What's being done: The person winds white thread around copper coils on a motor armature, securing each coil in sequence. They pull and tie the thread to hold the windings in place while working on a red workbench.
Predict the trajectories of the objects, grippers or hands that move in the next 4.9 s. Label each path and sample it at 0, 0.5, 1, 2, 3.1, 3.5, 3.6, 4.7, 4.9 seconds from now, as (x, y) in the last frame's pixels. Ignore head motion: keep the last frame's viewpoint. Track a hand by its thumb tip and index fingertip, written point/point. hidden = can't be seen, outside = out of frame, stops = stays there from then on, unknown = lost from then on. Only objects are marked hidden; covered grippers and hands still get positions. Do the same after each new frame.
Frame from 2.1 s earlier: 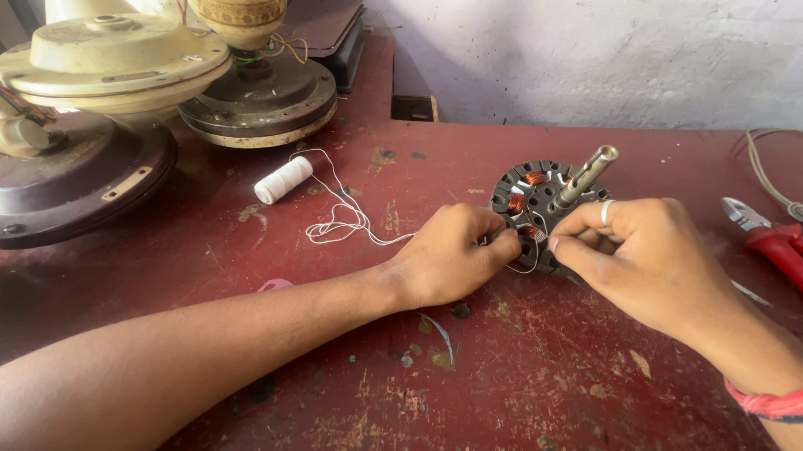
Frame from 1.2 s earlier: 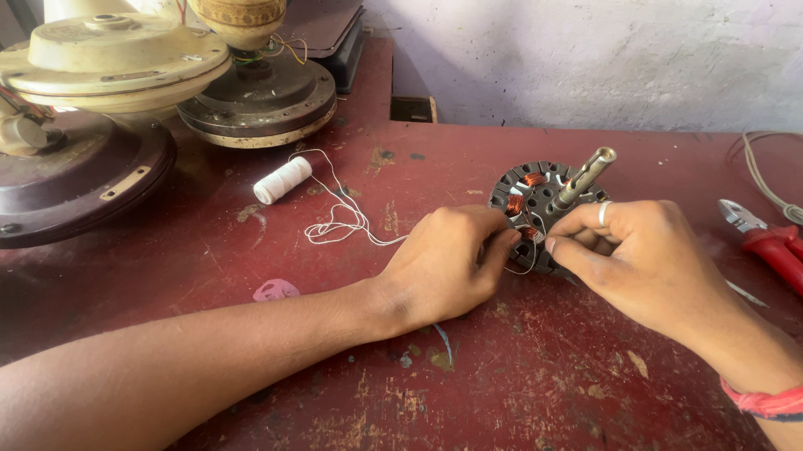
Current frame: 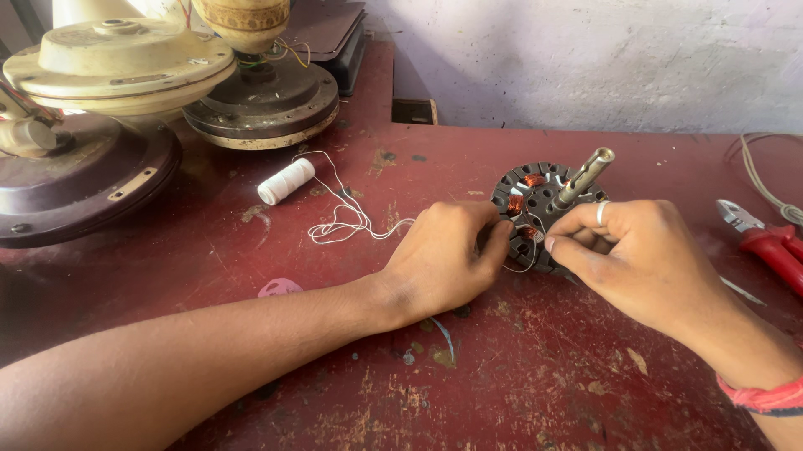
length of white thread: (351, 224) (350, 222) (351, 221) (352, 220) (369, 219) (382, 224) stops
left hand: (505, 228)/(493, 240) (505, 228)/(495, 237) (513, 238)/(497, 243) (520, 246)/(495, 251) (507, 251)/(518, 225) (513, 239)/(525, 188) (506, 231)/(521, 191) (499, 227)/(501, 187) (485, 220)/(488, 191)
right hand: (549, 242)/(550, 241) (549, 242)/(550, 244) (550, 241)/(547, 232) (552, 228)/(549, 225) (578, 188)/(587, 190) (543, 213)/(542, 207) (537, 219)/(533, 209) (528, 224)/(522, 219) (506, 253)/(510, 238)

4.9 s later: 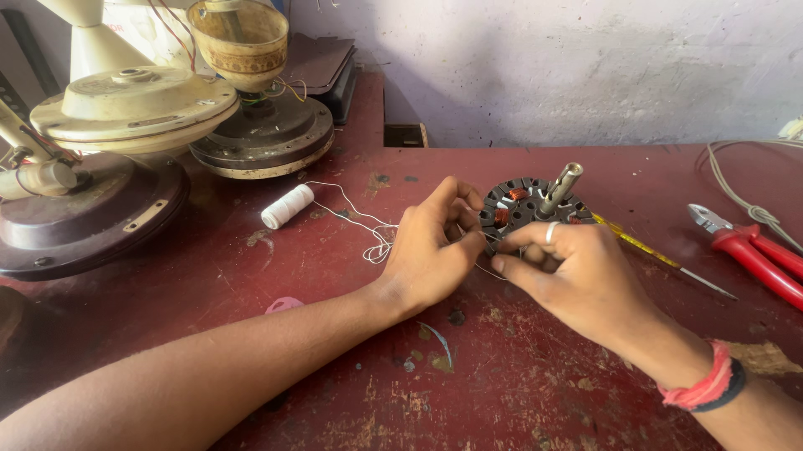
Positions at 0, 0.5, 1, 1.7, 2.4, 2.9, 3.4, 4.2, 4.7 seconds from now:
length of white thread: (381, 244) (470, 188) (453, 375) (489, 359) (510, 332) (462, 327) (463, 320) (461, 320) (464, 313)
left hand: (475, 233)/(475, 207) (435, 221)/(458, 193) (511, 289)/(514, 248) (466, 243)/(475, 218) (512, 244)/(496, 268) (497, 224)/(513, 215) (490, 212)/(507, 209) (491, 217)/(510, 236) (480, 214)/(498, 207)
right hand: (496, 263)/(499, 250) (475, 287)/(480, 284) outside (495, 446)/(472, 418) (552, 233)/(533, 222) (494, 260)/(496, 262) (511, 241)/(506, 229) (495, 258)/(503, 246) (522, 235)/(521, 237)

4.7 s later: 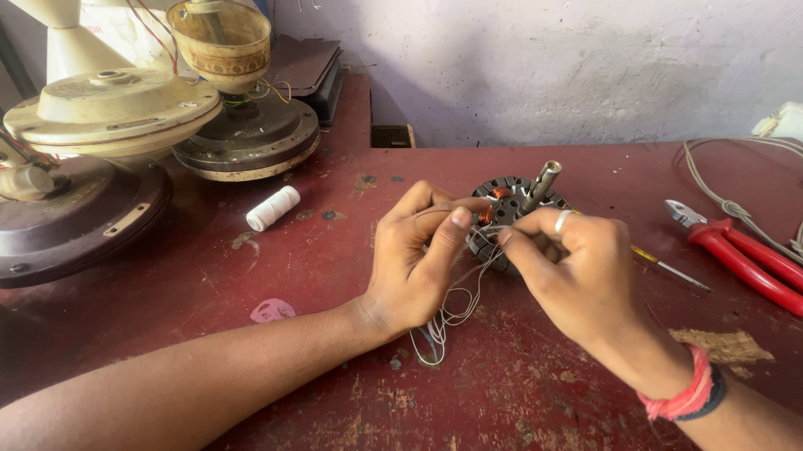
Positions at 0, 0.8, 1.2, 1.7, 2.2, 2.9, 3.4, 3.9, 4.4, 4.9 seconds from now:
length of white thread: (449, 311) (413, 307) (343, 359) (461, 336) (363, 301) (439, 361) (420, 361) (401, 371) (411, 386) (386, 413)
left hand: (463, 213)/(480, 205) (465, 148)/(452, 217) (221, 59)/(199, 65) (443, 363)/(399, 352) outside (498, 278)/(494, 296) (416, 226)/(445, 213) (433, 192)/(437, 211) (437, 233)/(473, 245) (419, 238)/(432, 259)
right hand: (504, 233)/(504, 234) (421, 364)/(413, 346) (386, 436)/(383, 418) (452, 312)/(440, 314) (397, 395)/(402, 389) outside (488, 266)/(482, 223) (424, 382)/(437, 376) outside (470, 280)/(473, 252)

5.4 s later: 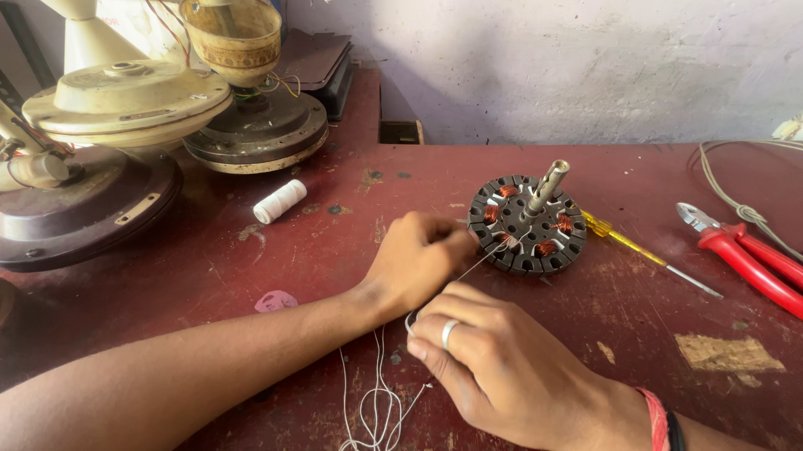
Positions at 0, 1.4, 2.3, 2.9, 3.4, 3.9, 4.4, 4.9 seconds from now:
left hand: (463, 239)/(464, 249) (465, 235)/(479, 245) (502, 238)/(505, 223) (507, 240)/(502, 233) (486, 249)/(473, 248) (506, 242)/(507, 232) stops
right hand: (417, 353)/(424, 349) (516, 238)/(520, 236) (539, 179)/(538, 183) (494, 177)/(492, 187) (449, 237)/(458, 247) (389, 338)/(399, 336) (396, 334)/(401, 337) (383, 345)/(396, 344)

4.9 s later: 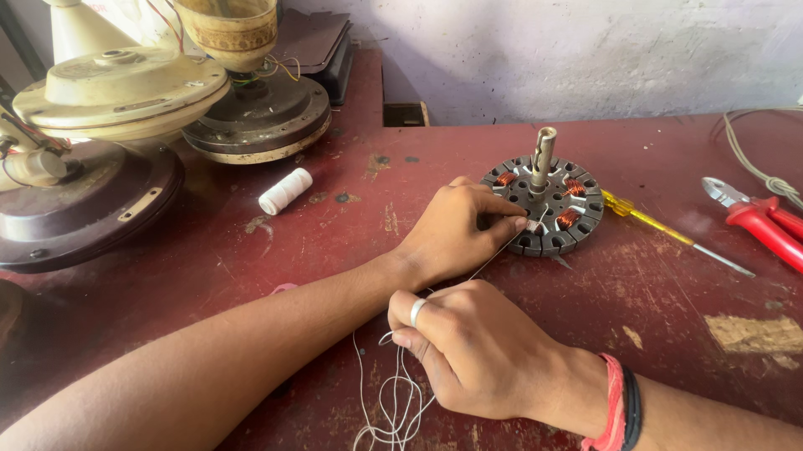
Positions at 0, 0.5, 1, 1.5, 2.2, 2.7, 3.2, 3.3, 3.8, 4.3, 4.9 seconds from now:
length of white thread: (398, 391) (397, 391) (396, 390) (396, 391) (396, 400) (392, 399) (398, 372) (397, 372) (397, 377) (396, 378) (398, 370)
left hand: (519, 228)/(523, 217) (523, 224)/(520, 214) (518, 226)/(522, 215) (519, 224)/(518, 219) (519, 224)/(520, 216) (513, 214)/(510, 205) (507, 248)/(511, 241) (503, 251)/(509, 244) (503, 256)/(508, 243) (504, 258)/(517, 236) (499, 233)/(497, 220)
right hand: (399, 336)/(412, 335) (412, 344)/(412, 342) (406, 343)/(416, 338) (411, 345)/(413, 345) (417, 342)/(414, 341) (393, 390)/(397, 348) (544, 225)/(539, 212) (545, 224)/(533, 210) (536, 233)/(531, 217) (555, 214)/(548, 214) (512, 308)/(510, 296)

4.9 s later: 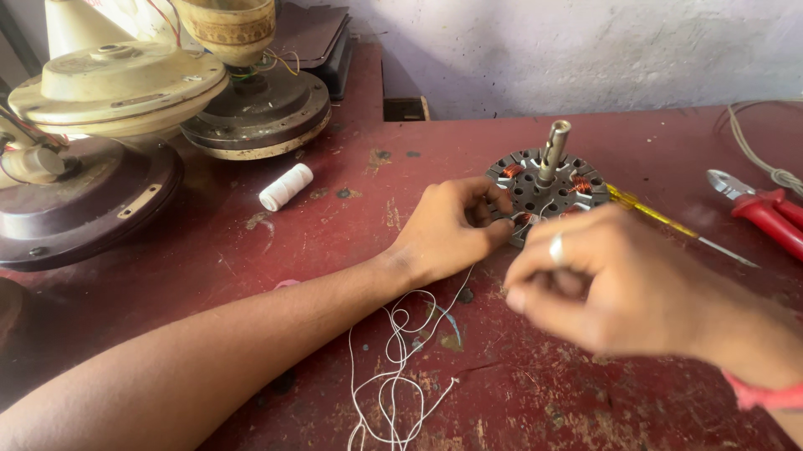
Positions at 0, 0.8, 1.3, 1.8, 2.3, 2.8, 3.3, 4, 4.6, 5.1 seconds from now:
length of white thread: (401, 366) (406, 360) (440, 325) (440, 310) (435, 314) (436, 319) (433, 314) (437, 315) (434, 312) (440, 316)
left hand: (502, 228)/(500, 215) (465, 200)/(483, 190) (516, 217)/(508, 232) (515, 217)/(515, 219) (531, 223)/(536, 214) (541, 231)/(541, 218) (504, 192)/(497, 198) (500, 197)/(494, 209) (475, 177)/(474, 194) (483, 193)/(477, 212)
right hand: (516, 304)/(514, 292) (473, 415)/(453, 363) (522, 256)/(513, 241) (560, 199)/(547, 179) (545, 209)/(554, 192) (541, 209)/(556, 191) (542, 203)/(523, 191) (571, 164)/(569, 164) (530, 229)/(521, 193) (549, 248)/(550, 234)

